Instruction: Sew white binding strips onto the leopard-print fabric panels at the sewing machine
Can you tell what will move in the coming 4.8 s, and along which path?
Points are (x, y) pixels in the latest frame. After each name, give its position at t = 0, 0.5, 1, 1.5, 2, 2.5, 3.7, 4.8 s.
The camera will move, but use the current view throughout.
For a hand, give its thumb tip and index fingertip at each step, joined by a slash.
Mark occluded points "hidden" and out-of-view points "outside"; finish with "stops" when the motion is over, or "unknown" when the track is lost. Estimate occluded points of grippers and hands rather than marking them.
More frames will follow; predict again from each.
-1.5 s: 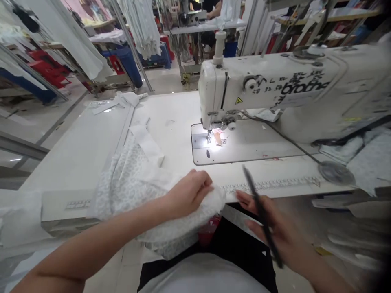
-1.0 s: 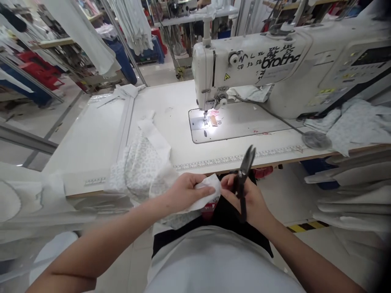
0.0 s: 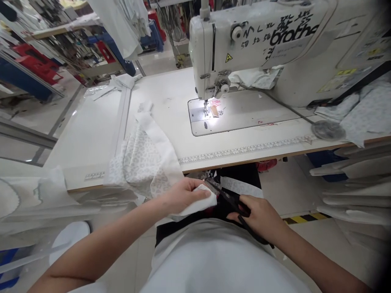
black scissors: (232, 201) (232, 197) (229, 196) (251, 138) (267, 106) stops
leopard-print fabric panel: (152, 161) (150, 157) (151, 159) (148, 152) (146, 151) (148, 153) (164, 179) (168, 182)
left hand: (211, 192)/(210, 198) (200, 169)/(198, 174) (204, 174)/(202, 179) (196, 139)/(195, 135) (188, 148)/(195, 145) (207, 164)/(209, 159) (198, 199)/(201, 204) (196, 222)/(198, 219)
right hand: (229, 212)/(244, 214) (229, 209)/(241, 207) (222, 205)/(235, 208) (251, 149)/(259, 143) (209, 173)/(198, 165) (218, 161)/(216, 155) (214, 189)/(212, 186) (206, 186)/(204, 189)

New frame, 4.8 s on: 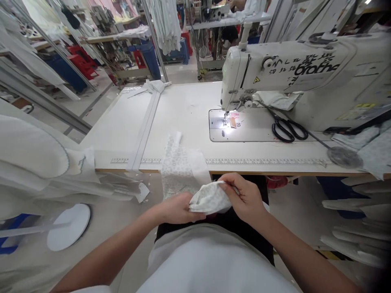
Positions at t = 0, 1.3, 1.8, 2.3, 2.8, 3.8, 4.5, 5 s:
leopard-print fabric panel: (186, 175) (189, 218) stops
leopard-print fabric panel: hidden (162, 178) (196, 166) (202, 156) (203, 148) (203, 148) (201, 149) (202, 145)
white binding strip: (251, 198) (251, 198) (251, 198) (239, 185) (245, 186) (231, 149) (227, 150) (226, 148)
left hand: (205, 217)/(205, 216) (134, 143)/(133, 144) (212, 155)/(215, 145) (212, 132)/(213, 123) (243, 206)/(253, 193) (222, 124)/(218, 130) (221, 124)/(219, 127) (220, 124)/(219, 126)
right hand: (222, 183)/(220, 186) (215, 194)/(220, 201) (214, 220)/(209, 216) (243, 194)/(239, 186) (250, 187)/(250, 192) (230, 183)/(227, 186) (224, 193)/(218, 199) (224, 191)/(220, 199)

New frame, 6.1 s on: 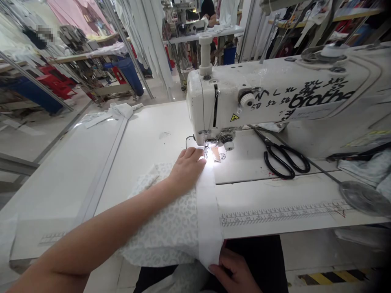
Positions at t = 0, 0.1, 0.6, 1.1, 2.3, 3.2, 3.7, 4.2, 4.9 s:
leopard-print fabric panel: (170, 221) (170, 221) (166, 218) (166, 214) (175, 202) (161, 207) (161, 188) (164, 182) (164, 171)
white binding strip: (208, 212) (208, 211) (208, 206) (208, 209) (208, 203) (208, 215) (204, 193) (205, 195) (204, 179)
left hand: (203, 165)/(203, 169) (204, 171)/(205, 170) (206, 174)/(208, 161) (204, 175)/(208, 163) (185, 183)/(183, 163) (205, 230)/(209, 203) (202, 203)/(206, 183) (200, 185)/(204, 166) (197, 263)/(214, 222)
right hand: (212, 265)/(214, 276) (213, 265)/(214, 275) (212, 256)/(213, 265) (215, 264)/(206, 260) (225, 278)/outside outside (221, 238)/(211, 249) (214, 191)/(209, 200) (226, 257)/(221, 246)

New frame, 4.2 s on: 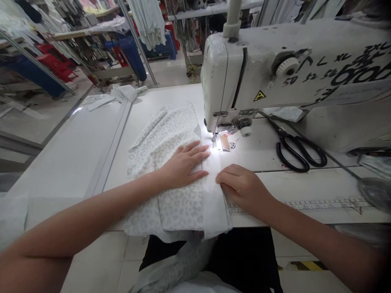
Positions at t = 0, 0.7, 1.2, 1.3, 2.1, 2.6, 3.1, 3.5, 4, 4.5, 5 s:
leopard-print fabric panel: (171, 167) (170, 157) (174, 168) (174, 169) (175, 166) (175, 167) (174, 170) (170, 163) (173, 145) (175, 129) (176, 119)
white binding strip: (213, 183) (211, 167) (214, 187) (214, 189) (217, 187) (217, 187) (218, 189) (214, 177) (210, 156) (203, 128) (202, 118)
left hand: (208, 173)/(211, 154) (203, 247)/(221, 210) (207, 255)/(220, 248) (207, 258)/(218, 256) (216, 267)/(231, 267) (223, 272)/(230, 266) (217, 223)/(223, 214) (214, 214)/(218, 192) (208, 185)/(215, 174) (208, 164)/(213, 150) (208, 152)/(213, 147)
right hand: (223, 179)/(217, 188) (231, 243)/(226, 233) (230, 264)/(228, 267) (230, 263)/(228, 267) (230, 273)/(227, 280) (234, 273)/(227, 278) (237, 267)/(229, 271) (234, 266)/(224, 268) (223, 210)/(216, 214) (221, 169)/(217, 177) (217, 153)/(213, 158)

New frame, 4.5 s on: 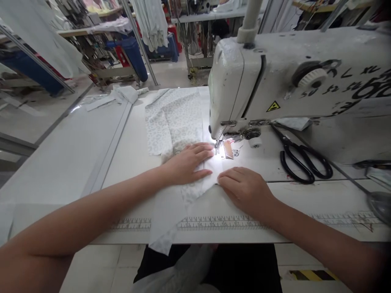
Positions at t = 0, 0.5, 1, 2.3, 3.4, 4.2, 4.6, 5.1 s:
leopard-print fabric panel: (177, 134) (179, 124) (177, 124) (177, 116) (132, 147) (138, 145) stops
white binding strip: (206, 134) (206, 124) (205, 124) (204, 114) (130, 166) (131, 164) stops
left hand: (212, 173)/(217, 158) (212, 160)/(216, 155) (209, 167)/(220, 160) (210, 124)/(210, 119) (204, 153)/(207, 141) (209, 162)/(217, 157) (210, 160)/(218, 155) (205, 165)/(218, 166)
right hand: (226, 180)/(221, 187) (222, 161)/(217, 166) (223, 165)/(217, 163) (228, 162)/(224, 159) (216, 190)/(216, 166) (218, 186)/(220, 160) (219, 184)/(221, 158) (223, 187)/(220, 164)

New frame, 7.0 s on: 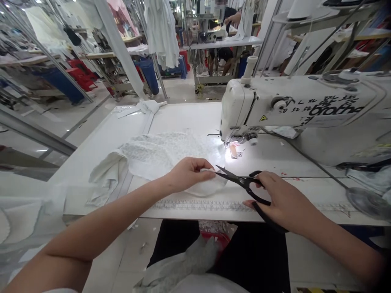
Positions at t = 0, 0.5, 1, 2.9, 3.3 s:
black scissors: (247, 184) (249, 191) (213, 195) (307, 189) (307, 189)
leopard-print fabric panel: (160, 155) (155, 159) (148, 165) (165, 177) (164, 178)
white binding strip: (150, 171) (145, 172) (134, 181) (143, 189) (142, 190)
left hand: (215, 175)/(213, 177) (209, 182)/(210, 172) (188, 188)/(191, 189) (187, 217)/(188, 214) (194, 212)/(198, 189)
right hand: (245, 198)/(257, 191) (243, 199)/(264, 200) (214, 212)/(222, 193) (240, 267)/(242, 262) (211, 217)/(212, 204)

